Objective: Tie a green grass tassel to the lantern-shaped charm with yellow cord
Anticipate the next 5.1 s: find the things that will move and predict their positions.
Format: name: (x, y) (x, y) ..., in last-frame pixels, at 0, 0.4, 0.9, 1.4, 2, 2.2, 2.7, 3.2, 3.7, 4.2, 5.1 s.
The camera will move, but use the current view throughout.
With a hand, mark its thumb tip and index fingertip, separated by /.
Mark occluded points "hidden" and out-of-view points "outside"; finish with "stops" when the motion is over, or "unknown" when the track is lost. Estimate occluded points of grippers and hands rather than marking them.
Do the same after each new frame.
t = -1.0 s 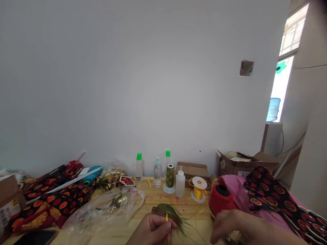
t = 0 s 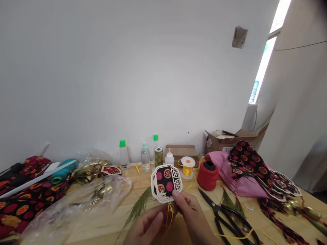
lantern-shaped wood and fabric charm: (166, 183) (167, 182) (152, 177) (150, 177) (157, 191) (165, 196) (157, 190) (154, 189) (159, 188) (162, 194) (159, 197)
length of yellow cord: (167, 211) (172, 214) (165, 199) (169, 194) (165, 204) (165, 206) (157, 213) (166, 202) (163, 209) (163, 212) (154, 211)
right hand: (174, 191)/(177, 211) (175, 190)/(172, 208) (177, 198)/(176, 210) (187, 180)/(188, 188) (170, 209)/(166, 219) (171, 213)/(165, 223) (175, 204)/(169, 206) (158, 225)/(165, 205) (167, 204)/(157, 199) (164, 210)/(158, 213) (167, 206)/(165, 215)

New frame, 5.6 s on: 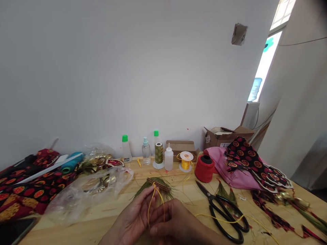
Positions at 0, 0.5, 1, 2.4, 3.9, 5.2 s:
length of yellow cord: (157, 201) (158, 205) (159, 207) (164, 204) (172, 206) (175, 207)
left hand: (154, 190)/(155, 189) (157, 192)/(157, 191) (157, 192)/(158, 192) (162, 196)/(161, 196) (167, 200)/(168, 202) (167, 197)/(171, 201)
right hand: (151, 235)/(148, 230) outside outside (165, 208)/(158, 201) (168, 182)/(175, 200) (172, 180)/(181, 197)

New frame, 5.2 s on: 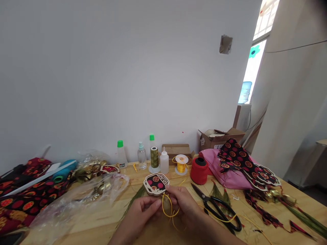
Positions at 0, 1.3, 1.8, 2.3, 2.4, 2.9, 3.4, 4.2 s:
lantern-shaped wood and fabric charm: (156, 184) (167, 167) (159, 176) stops
length of yellow cord: (170, 211) (172, 201) (166, 209) (164, 213) (163, 213) (164, 213) (163, 213) (164, 211)
left hand: (162, 201)/(166, 205) (170, 223)/(173, 230) (158, 196)/(161, 192) (157, 196)/(158, 199) (157, 197)/(157, 202) (157, 195)/(157, 198) (157, 197)/(159, 201) (158, 195)/(161, 189)
right hand: (167, 184)/(175, 201) (175, 173)/(179, 188) (168, 182)/(172, 201) (161, 190)/(166, 209) (160, 191)/(165, 210) (164, 186)/(165, 208) (163, 188)/(165, 210) (166, 186)/(168, 204)

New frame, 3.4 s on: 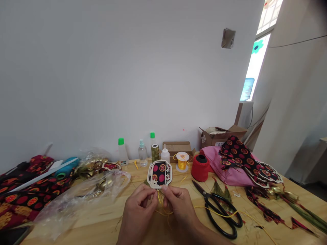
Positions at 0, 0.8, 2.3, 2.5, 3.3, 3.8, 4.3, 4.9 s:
lantern-shaped wood and fabric charm: (160, 174) (158, 174) (159, 174) (159, 174) (161, 171) (167, 165) (156, 174) (146, 175)
length of yellow cord: (165, 209) (165, 207) (165, 209) (166, 209) (165, 203) (168, 197) (164, 208) (162, 205)
left hand: (158, 193)/(160, 198) (159, 192)/(162, 186) (159, 192)/(163, 188) (159, 193)/(163, 190) (156, 188)/(161, 191) (163, 196)/(163, 204) (158, 188)/(162, 196) (151, 185)/(150, 199)
right hand: (164, 185)/(166, 206) (167, 183)/(169, 201) (168, 182)/(170, 202) (167, 182)/(169, 203) (169, 181)/(170, 201) (172, 175)/(175, 187) (164, 184)/(165, 200) (165, 184)/(164, 176)

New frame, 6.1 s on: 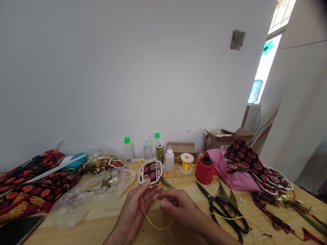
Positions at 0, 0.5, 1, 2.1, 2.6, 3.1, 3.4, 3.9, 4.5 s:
lantern-shaped wood and fabric charm: (151, 172) (159, 178) (168, 176) (165, 191) (165, 188) (150, 177) (142, 172) (138, 168) (137, 171)
length of yellow cord: (159, 225) (165, 218) (172, 209) (169, 204) (154, 216) (151, 211) (155, 204) (156, 206) (157, 208)
left hand: (151, 182)/(152, 181) (159, 187)/(159, 183) (165, 194)/(167, 198) (163, 197)/(166, 200) (159, 192)/(161, 189) (150, 186)/(152, 179) (150, 181)/(152, 177) (144, 179)/(147, 176) (144, 179)/(147, 175)
right hand: (161, 203)/(156, 202) (169, 182)/(168, 192) (175, 176)/(182, 194) (179, 229)/(174, 234) outside (163, 206)/(159, 203) (152, 222)/(149, 233) (163, 223)/(158, 240) (169, 243)/outside

